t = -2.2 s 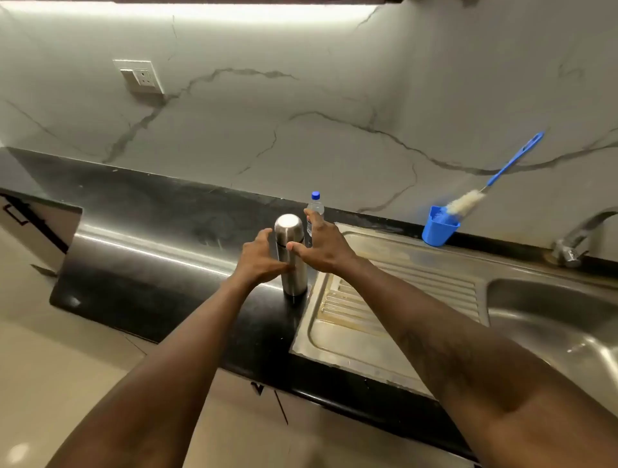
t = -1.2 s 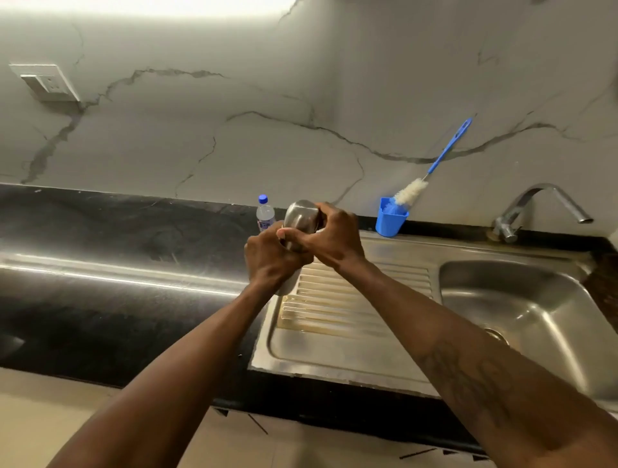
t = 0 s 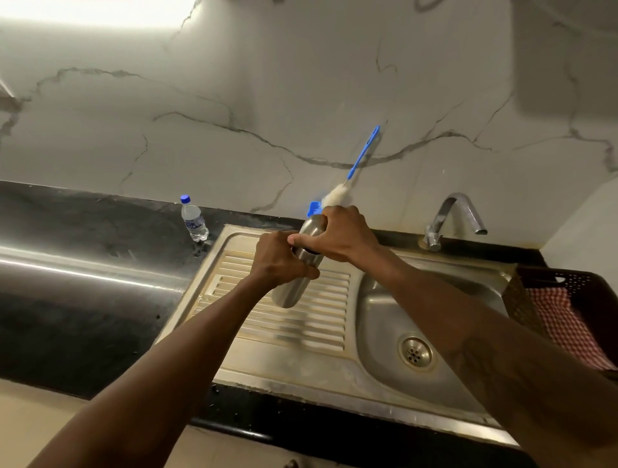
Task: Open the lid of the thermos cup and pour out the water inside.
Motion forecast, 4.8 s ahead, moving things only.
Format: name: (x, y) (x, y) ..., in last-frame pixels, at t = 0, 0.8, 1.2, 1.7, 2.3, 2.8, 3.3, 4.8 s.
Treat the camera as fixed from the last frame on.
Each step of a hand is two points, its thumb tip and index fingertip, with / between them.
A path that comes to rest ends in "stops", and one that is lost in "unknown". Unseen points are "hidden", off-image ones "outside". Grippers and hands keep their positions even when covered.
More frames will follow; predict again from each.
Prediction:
stainless steel thermos body: (295, 277) (258, 279) (238, 278) (253, 272) (265, 264) (300, 270) (300, 291) (282, 287)
steel thermos cup lid: (313, 230) (272, 227) (288, 242) (309, 267) (314, 270) stops
black thermos stopper: hidden (263, 242) (235, 240) (247, 241) (266, 231) (311, 216) (311, 230) (299, 243)
left hand: (318, 273)/(307, 256) (272, 278)/(264, 256) (251, 276)/(241, 252) (263, 274)/(253, 248) (281, 262)/(269, 243) (317, 267)/(305, 245) (308, 287)/(314, 260) (294, 287)/(288, 262)
right hand: (292, 237)/(322, 226) (275, 252)/(260, 219) (279, 258)/(287, 238) (307, 280)/(312, 261) (283, 210)/(292, 213) (289, 220)/(318, 222) (292, 235)/(309, 232) (312, 259)/(281, 248)

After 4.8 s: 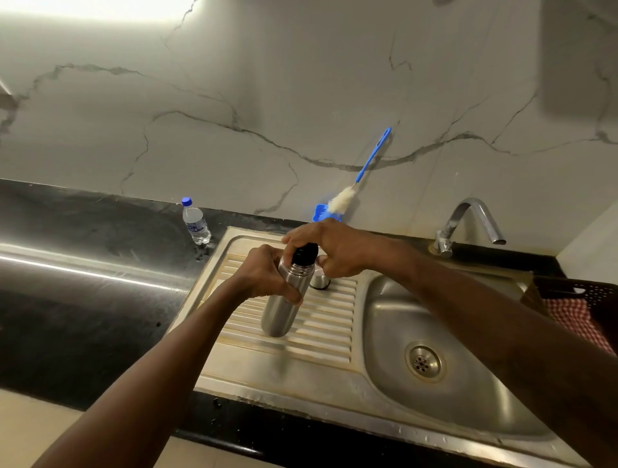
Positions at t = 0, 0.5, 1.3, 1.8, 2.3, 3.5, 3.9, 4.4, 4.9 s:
stainless steel thermos body: (287, 298) (276, 294) (266, 288) (272, 290) (316, 307) (406, 338) (405, 330) (400, 325) (399, 322)
black thermos stopper: (305, 254) (295, 246) (323, 293) (320, 292) hidden (331, 294) stops
left hand: (300, 299)/(294, 272) (288, 298)/(282, 275) (274, 296)/(274, 272) (281, 300)/(282, 276) (342, 312)/(332, 291) (439, 348)/(418, 323) (435, 339)/(417, 313) (430, 333)/(416, 305) (431, 329)/(417, 300)
right hand: (320, 271)/(286, 259) (302, 265)/(278, 243) (318, 309)/(321, 287) (313, 302)/(325, 282) (349, 289)/(346, 283) (449, 314)/(430, 322) (448, 310)/(432, 316) (448, 308)/(432, 314) (449, 305)/(432, 312)

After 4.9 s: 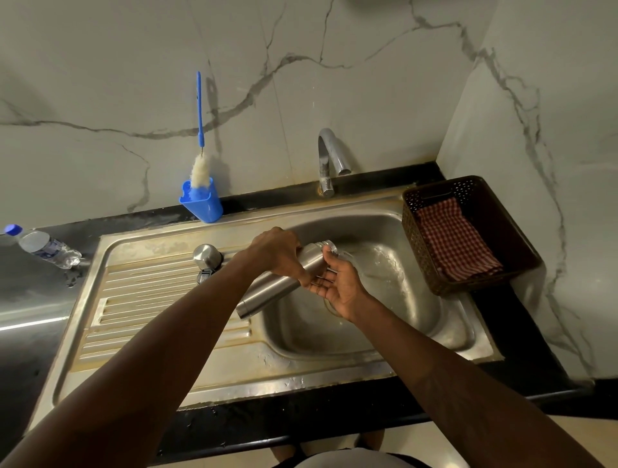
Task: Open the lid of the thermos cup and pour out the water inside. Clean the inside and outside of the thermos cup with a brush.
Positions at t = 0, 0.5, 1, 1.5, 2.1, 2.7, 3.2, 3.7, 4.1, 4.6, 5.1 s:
stainless steel thermos body: (281, 282) (282, 278) (286, 274) (291, 262) (296, 260) (284, 263) (305, 283) (309, 289) stops
left hand: (311, 278)/(299, 252) (311, 275)/(301, 247) (314, 271)/(302, 243) (325, 263)/(310, 237) (333, 259)/(320, 230) (298, 265)/(280, 246) (312, 291)/(302, 271) (317, 296)/(306, 279) (320, 300)/(307, 277) (291, 269)/(274, 228) (204, 197)/(192, 197)
right hand: (321, 249)/(314, 259) (324, 250)/(316, 260) (327, 249)/(317, 260) (339, 241)/(321, 254) (345, 237)/(328, 249) (282, 245)/(288, 227) (297, 285)/(300, 260) (304, 292)/(305, 269) (303, 285)/(308, 264) (283, 239)/(287, 228) (218, 183)/(227, 180)

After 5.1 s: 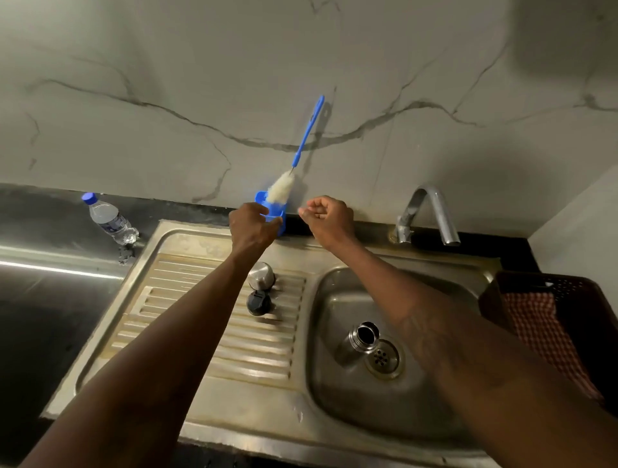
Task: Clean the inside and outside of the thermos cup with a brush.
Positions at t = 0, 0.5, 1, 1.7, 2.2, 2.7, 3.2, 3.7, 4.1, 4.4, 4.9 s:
stainless steel thermos body: (356, 344) (356, 344) (356, 344) (356, 344) (356, 344) (356, 344) (360, 333) (351, 261) (315, 267) (293, 266) (280, 275)
blue and white bottle brush: (293, 170) (287, 166) (309, 149) (351, 209) (398, 295) (442, 304) (457, 310) (488, 284) (507, 283) (495, 279) (479, 279)
left hand: (280, 217)/(266, 213) (274, 215)/(264, 211) (273, 217)/(263, 217) (284, 189)/(294, 206) (344, 254)/(330, 256) (360, 354)/(348, 314) (386, 339)/(366, 317) (382, 276)/(362, 251) (356, 270)/(346, 248) (335, 278)/(336, 248) (326, 293)/(326, 271)
right hand: (301, 210)/(309, 207) (276, 171)/(284, 171) (303, 147)/(303, 159) (343, 224)/(342, 214) (381, 279)/(372, 278) (412, 287)/(407, 283) (423, 301)/(416, 286) (450, 271)/(439, 254) (457, 277)/(445, 251) (448, 282)/(429, 261) (435, 289)/(413, 271)

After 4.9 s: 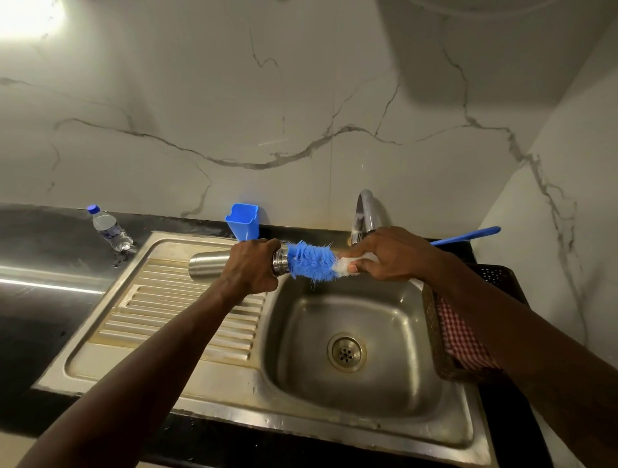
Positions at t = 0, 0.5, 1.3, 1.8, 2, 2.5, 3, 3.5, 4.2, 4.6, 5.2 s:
stainless steel thermos body: (239, 263) (241, 259) (255, 264) (273, 284) (254, 266) (256, 256) (251, 219) (268, 264) (264, 249) (262, 249) (231, 237)
blue and white bottle brush: (386, 255) (384, 263) (356, 259) (343, 261) (326, 256) (311, 259) (310, 250) (327, 264) (329, 248) (320, 241) (327, 251)
left hand: (275, 277)/(276, 258) (276, 279)/(276, 261) (293, 280)/(295, 259) (306, 293)/(304, 271) (299, 276)/(295, 256) (295, 272)/(291, 248) (289, 229)/(290, 215) (284, 290)/(297, 252) (279, 262)/(287, 231) (279, 265)/(286, 233) (258, 255)/(261, 225)
right hand: (352, 263)/(339, 252) (355, 252)/(347, 256) (334, 267)/(332, 240) (352, 271)/(338, 255) (344, 268)/(331, 255) (321, 263)/(325, 266) (317, 248)/(316, 262) (344, 264)/(338, 248) (344, 257)/(339, 261) (337, 254)/(335, 244) (335, 248)/(340, 265)

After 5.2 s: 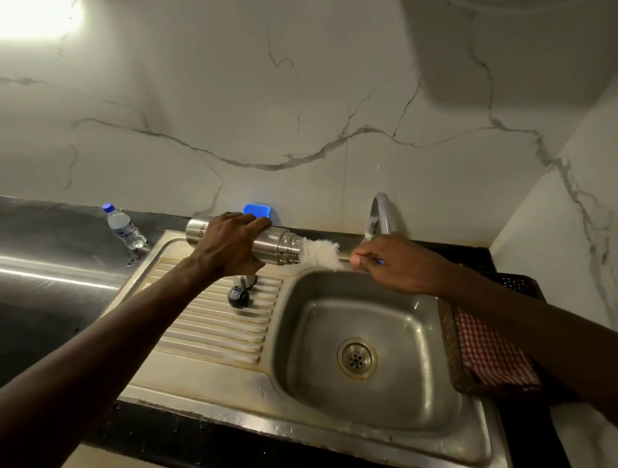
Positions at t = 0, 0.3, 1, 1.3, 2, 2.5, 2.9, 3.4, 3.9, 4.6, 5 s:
stainless steel thermos body: (243, 239) (234, 224) (242, 280) (276, 225) (292, 233) (270, 251) (272, 232) (297, 220) (261, 226) (277, 218) (287, 248)
blue and white bottle brush: (342, 257) (336, 252) (332, 268) (344, 258) (347, 256) (346, 260) (349, 257) (348, 261) (371, 249) (360, 254) (352, 264)
left hand: (270, 258)/(274, 228) (256, 231)/(254, 205) (253, 302)/(266, 287) (290, 233)/(295, 212) (297, 257)/(313, 231) (276, 275)/(299, 253) (282, 252)/(298, 227) (307, 239)/(312, 211) (277, 246)/(289, 219) (302, 231)/(301, 203) (295, 270)/(313, 248)
right hand: (350, 255)/(355, 272) (343, 250)/(353, 275) (351, 266)/(353, 274) (354, 251)/(356, 278) (353, 260)/(352, 259) (365, 264)/(365, 266) (357, 255)/(366, 277) (352, 253)/(348, 275) (383, 249)/(392, 266) (364, 252)/(366, 278) (356, 268)/(360, 282)

